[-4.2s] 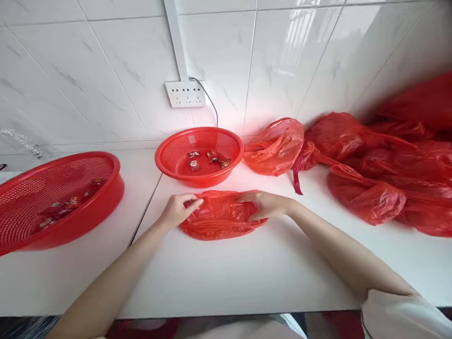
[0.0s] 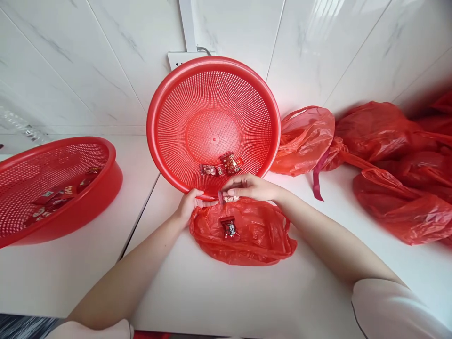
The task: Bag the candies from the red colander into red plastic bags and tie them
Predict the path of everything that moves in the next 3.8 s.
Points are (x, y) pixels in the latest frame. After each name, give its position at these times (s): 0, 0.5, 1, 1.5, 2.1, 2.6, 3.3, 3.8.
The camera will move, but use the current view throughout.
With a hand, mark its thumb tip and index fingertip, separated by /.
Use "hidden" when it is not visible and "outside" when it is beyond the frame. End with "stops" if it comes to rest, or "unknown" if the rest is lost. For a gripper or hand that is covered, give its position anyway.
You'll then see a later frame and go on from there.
red plastic colander: (213, 130) (227, 135) (223, 135) (218, 134) (221, 134) (224, 133) stops
red candy with white label: (229, 196) (236, 215) (236, 215) (236, 215) (236, 215) hidden hidden hidden
small red wrapped candy: hidden hidden (235, 189) (239, 202) (242, 215) (242, 215) hidden hidden
dark red candy with gold lettering: (230, 163) (230, 163) (230, 163) (230, 163) (218, 189) (221, 208) (220, 210) (227, 211)
orange-red wrapped candy: (239, 162) (239, 162) (239, 162) (239, 162) (235, 176) (233, 183) (244, 244) (244, 244)
right hand: (229, 194)/(222, 192) (221, 196)/(222, 169) (232, 198)/(221, 193) (233, 195)/(224, 196) (231, 207)/(218, 183) (237, 182)/(231, 181) (226, 214)/(213, 204) (233, 212)/(223, 206)

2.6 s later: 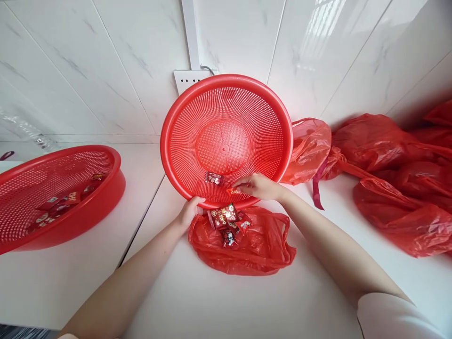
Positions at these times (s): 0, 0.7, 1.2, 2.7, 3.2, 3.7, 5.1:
dark red candy with gold lettering: (222, 216) (222, 219) (229, 219) (241, 237) stops
orange-red wrapped candy: (234, 191) (245, 255) stops
maroon and white wrapped candy: (213, 178) (213, 178) (213, 178) (213, 178) (213, 178) (213, 178) (260, 178)
right hand: (238, 190)/(232, 189) (227, 222)/(214, 212) (233, 220)/(224, 214) unknown

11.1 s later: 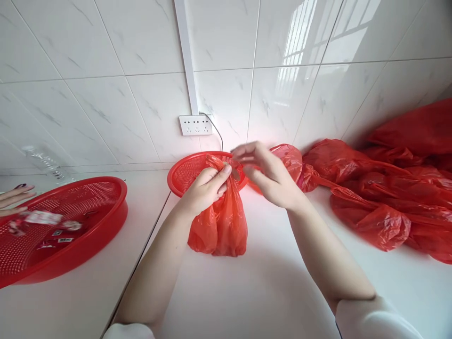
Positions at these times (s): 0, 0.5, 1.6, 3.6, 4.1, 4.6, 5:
red plastic bag: hidden (217, 201) (230, 186) (382, 168) (421, 170) (392, 168) (392, 168)
left hand: (235, 166)/(231, 186) (227, 184)/(234, 186) (223, 178)/(224, 181) unknown
right hand: (241, 167)/(232, 158) (243, 213)/(238, 218) (253, 163)/(246, 168) (391, 161)/(387, 146) (370, 171)/(377, 164) (266, 166)/(270, 155) (281, 161)/(278, 161)

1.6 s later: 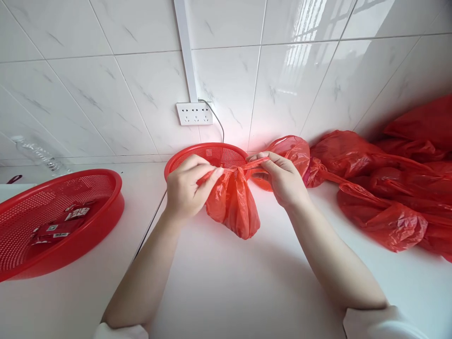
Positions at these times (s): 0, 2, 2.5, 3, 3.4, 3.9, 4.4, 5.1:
red plastic bag: (234, 201) (413, 165) outside (442, 168) stops
red plastic bag: hidden hidden hidden hidden (287, 161) (295, 157) (271, 201) (253, 222)
right hand: (259, 158)/(250, 163) (417, 157)/(413, 139) (386, 167)/(395, 159) (271, 159)/(275, 148) (287, 155)/(284, 154) (300, 146)/(305, 150) (255, 188)/(259, 186) (267, 191)/(274, 198)

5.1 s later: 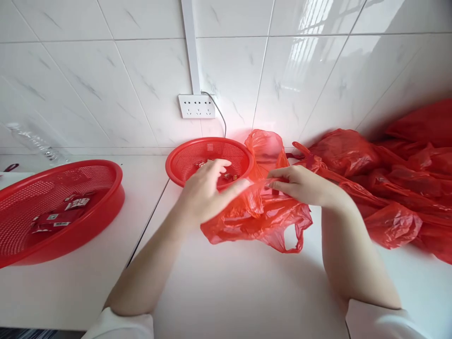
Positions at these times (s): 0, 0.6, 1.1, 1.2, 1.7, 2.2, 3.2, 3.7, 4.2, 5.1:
red plastic colander: (210, 163) (210, 163) (210, 163) (210, 163) (210, 163) (210, 163) (210, 163) (210, 163) (213, 164) (223, 160)
red plastic bag: (254, 215) (242, 211) (250, 242) (246, 229) (235, 225) (228, 224) (228, 237) (224, 227) stops
left hand: (246, 182)/(235, 170) (194, 201)/(201, 192) (236, 231)/(236, 233) (225, 232)/(226, 229) (222, 231)/(219, 232) (206, 222)/(209, 216) (212, 249)/(223, 223) (201, 187)/(208, 191) (202, 207)/(208, 204) (209, 212)/(215, 205)
right hand: (268, 185)/(275, 193) (288, 191)/(278, 189) (266, 210)/(257, 205) (278, 207)/(267, 202) (235, 217)/(229, 226) (250, 222)/(250, 224) (264, 242)/(235, 219) (240, 239)/(220, 222) (239, 193)/(235, 192) (220, 212)/(214, 197)

